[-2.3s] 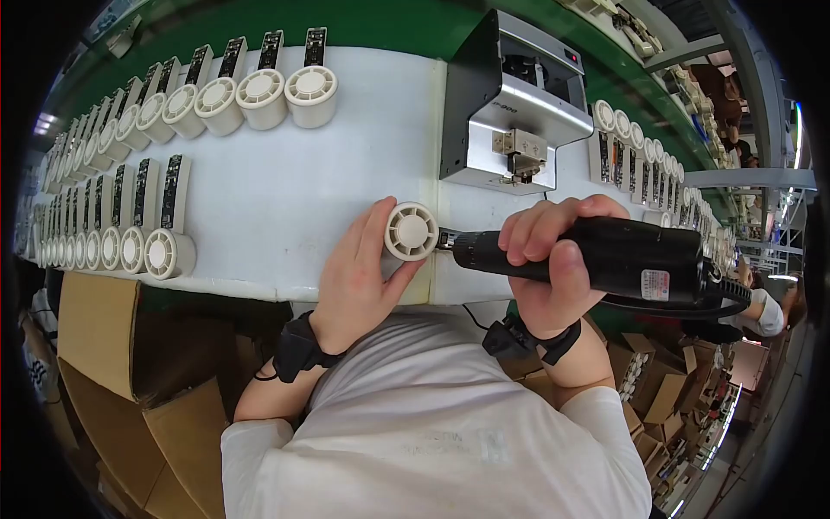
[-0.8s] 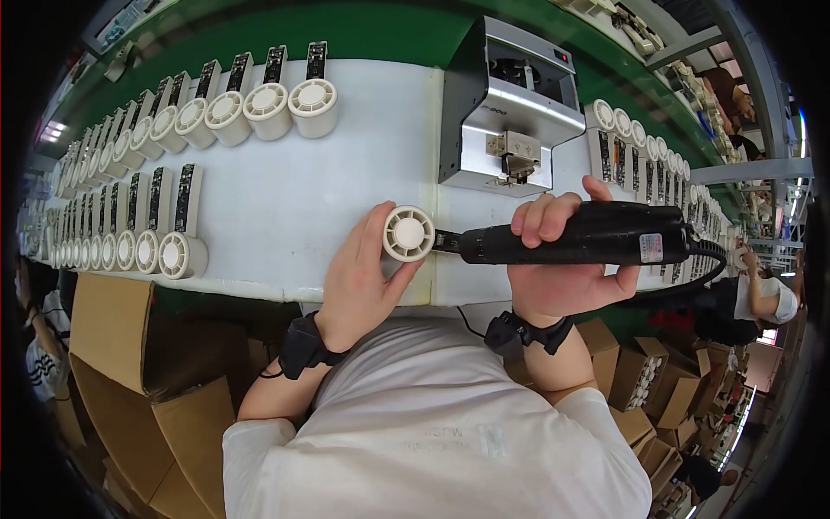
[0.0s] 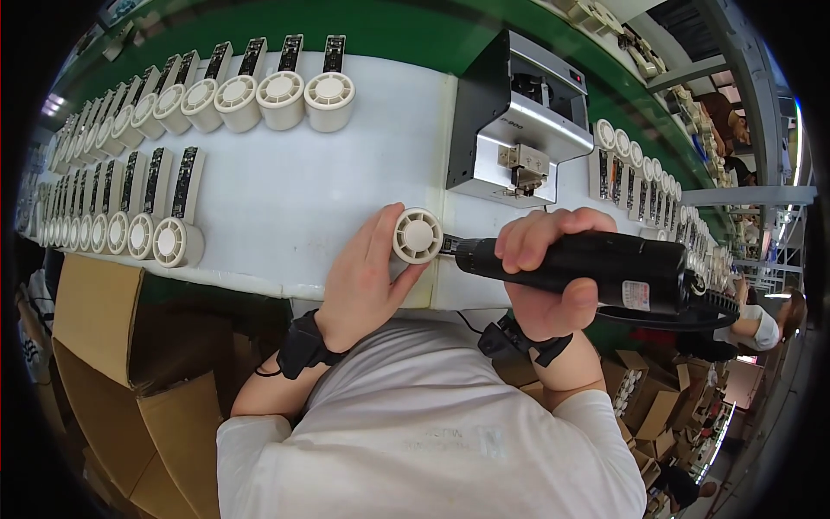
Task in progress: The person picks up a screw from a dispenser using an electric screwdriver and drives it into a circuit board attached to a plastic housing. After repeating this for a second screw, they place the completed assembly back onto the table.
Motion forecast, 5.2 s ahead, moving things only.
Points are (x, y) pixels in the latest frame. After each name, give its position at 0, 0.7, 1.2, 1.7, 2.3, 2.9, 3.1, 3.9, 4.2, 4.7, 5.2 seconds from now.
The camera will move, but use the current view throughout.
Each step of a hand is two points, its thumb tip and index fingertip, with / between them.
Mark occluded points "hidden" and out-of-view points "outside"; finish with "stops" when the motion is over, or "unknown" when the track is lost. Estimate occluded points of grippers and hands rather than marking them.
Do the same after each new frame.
black electric screwdriver: (577, 266) (581, 263) (583, 262) (583, 255) (581, 255) (620, 266) (622, 272) (612, 332) (598, 338) (601, 275) (574, 252)
right hand: (599, 307)/(562, 209) (625, 289)/(595, 218) (635, 279)/(603, 224) (633, 264)/(602, 217) (655, 301)/(597, 200) (712, 311)/(645, 186) (711, 314)/(639, 190) (676, 400)/(621, 277) (648, 411)/(593, 276) (639, 308)/(584, 202) (573, 272)/(549, 178)

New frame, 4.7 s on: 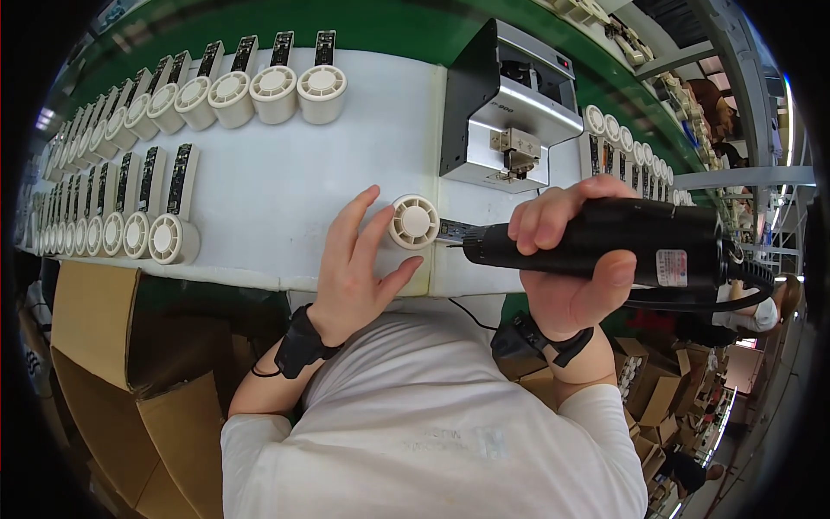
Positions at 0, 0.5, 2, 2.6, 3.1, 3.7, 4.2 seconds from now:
black electric screwdriver: (599, 243) (571, 221) (639, 252) (591, 246) stops
white fan housing with circuit board: (424, 224) (423, 224) (426, 224) (433, 226) (435, 227) (443, 228) (212, 239)
left hand: (409, 253)/(392, 206) (411, 253)/(396, 193) (412, 250)/(398, 196) (423, 240)/(439, 219) (421, 241)/(435, 222) (417, 239)/(448, 205) (245, 265)/(221, 228)
right hand: (640, 271)/(577, 175) (572, 237)/(542, 154) (690, 262)/(661, 215) (628, 255)/(609, 240) (627, 257)/(608, 239) (625, 253)/(606, 238) (626, 247)/(606, 237)

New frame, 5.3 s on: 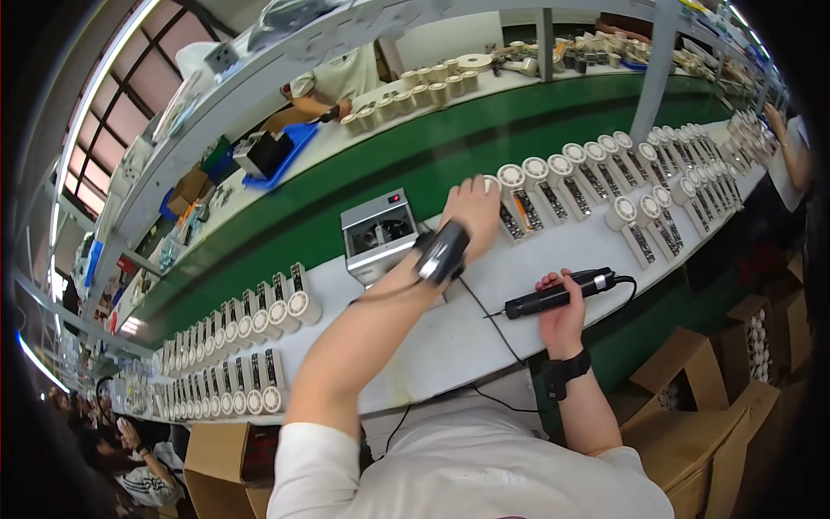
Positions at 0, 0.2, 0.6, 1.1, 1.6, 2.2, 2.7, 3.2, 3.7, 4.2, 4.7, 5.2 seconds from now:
black electric screwdriver: (558, 295) (553, 292) (581, 301) (529, 308) (412, 250) (414, 238) (395, 245) (407, 262) (420, 289) (419, 286) (415, 299) (383, 251)
white fan housing with circuit board: (494, 197) (493, 199) (498, 228) (374, 361) (383, 353) (379, 356) stops
left hand: (483, 216)/(487, 193) (487, 196)/(487, 182) (474, 236)/(471, 215) (381, 375)/(359, 352) (387, 365)/(356, 344) stops
right hand: (568, 275)/(562, 270) (564, 274)/(558, 267) (592, 270)/(583, 268) (538, 276)/(516, 245) (383, 250)/(390, 225) (390, 238)/(397, 215) (368, 249)/(375, 226) (382, 270)/(387, 246) (401, 293)/(404, 266) (399, 295)/(403, 272) (392, 313)/(392, 292) (364, 254)/(366, 230)

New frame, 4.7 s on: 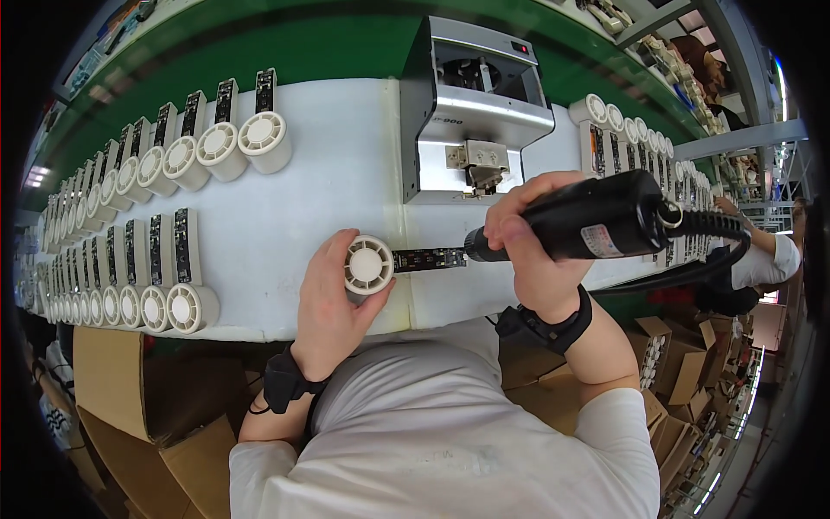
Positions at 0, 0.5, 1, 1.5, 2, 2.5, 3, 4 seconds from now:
black electric screwdriver: (571, 221) (600, 138) (599, 242) (590, 248) (578, 270) (604, 147) (569, 236) (544, 247)
right hand: (498, 218)/(523, 188) (551, 114)/(576, 83) (567, 228)/(585, 189) (547, 242)/(568, 206) (528, 260)/(558, 221) (559, 121)/(580, 86) (493, 230)/(522, 166) (410, 250)/(436, 198)

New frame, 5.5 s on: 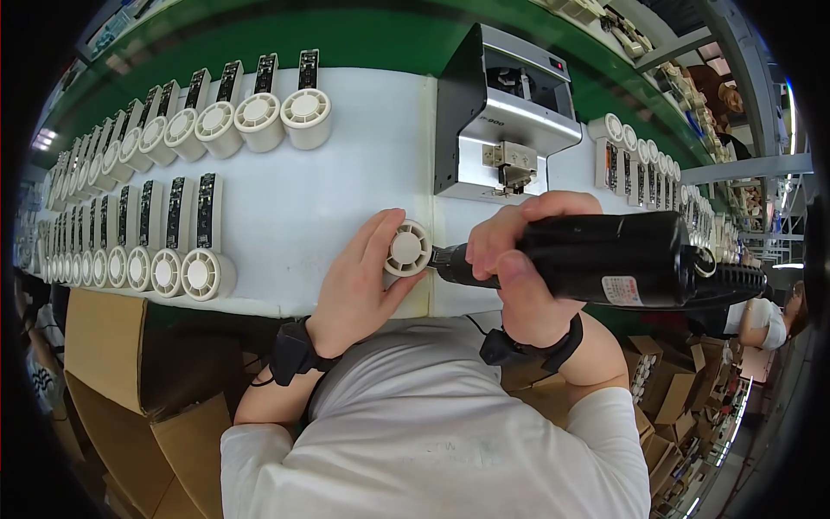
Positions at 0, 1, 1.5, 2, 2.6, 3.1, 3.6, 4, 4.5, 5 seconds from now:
black electric screwdriver: (571, 259) (601, 324) (601, 374) (568, 268) (556, 262) (547, 270) (606, 256) (589, 262) stops
white fan housing with circuit board: (415, 250) (418, 249) (418, 249) (415, 246) (415, 249) (412, 249) (351, 311) (352, 90) (353, 97) (354, 105)
white fan housing with circuit board and orange battery: (610, 135) (610, 135) (610, 135) (610, 135) (610, 135) (610, 135) (610, 135) (610, 135) (610, 135) (591, 135)
left hand: (416, 272)/(401, 210) (433, 298)/(433, 271) (437, 310)/(438, 297) (414, 277)/(406, 219) (409, 272)/(403, 217) (409, 271)/(407, 214) (340, 353)/(348, 291) (362, 130)/(329, 101) (553, 115)/(558, 65) (577, 129)/(592, 115)
right hand: (487, 260)/(524, 204) (560, 345)/(595, 261) (539, 389)/(584, 308) (502, 260)/(537, 210) (485, 255)/(521, 217) (479, 268)/(517, 225) (630, 236)/(625, 230) (612, 247)/(606, 242) (608, 246)/(602, 238) (602, 240)/(595, 232)

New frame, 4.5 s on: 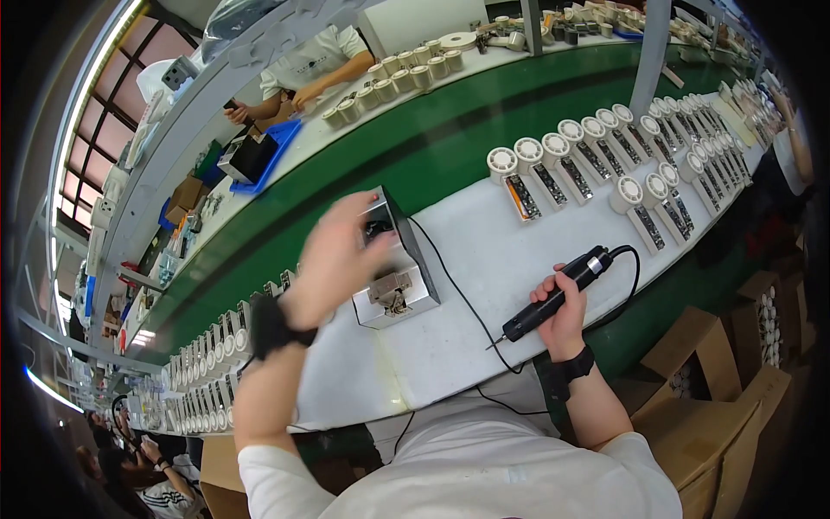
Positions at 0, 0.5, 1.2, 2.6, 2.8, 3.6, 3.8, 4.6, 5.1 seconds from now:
black electric screwdriver: (555, 296) (549, 293) (559, 290) (413, 319) (418, 326) (414, 324) (411, 331) (365, 272) (408, 353)
white fan housing with circuit board and orange battery: (504, 170) (495, 182) (369, 373) (405, 368) (409, 367) (409, 367) (409, 367) (409, 368) (375, 377)
left hand: (387, 239)/(371, 198) (483, 187)/(487, 162) (378, 386)/(351, 357) (406, 378)/(398, 369) (406, 381)/(402, 366) (406, 380)/(402, 366) (406, 380)/(402, 366) (404, 381)/(399, 369) (387, 391)/(350, 360)
right hand: (560, 272)/(557, 266) (549, 271)/(547, 266) (567, 259)/(561, 256) (386, 316)/(392, 291) (395, 329)/(401, 297) (389, 331)/(392, 308) (385, 339)/(389, 319) (345, 280)/(346, 258) (390, 352)/(391, 321)

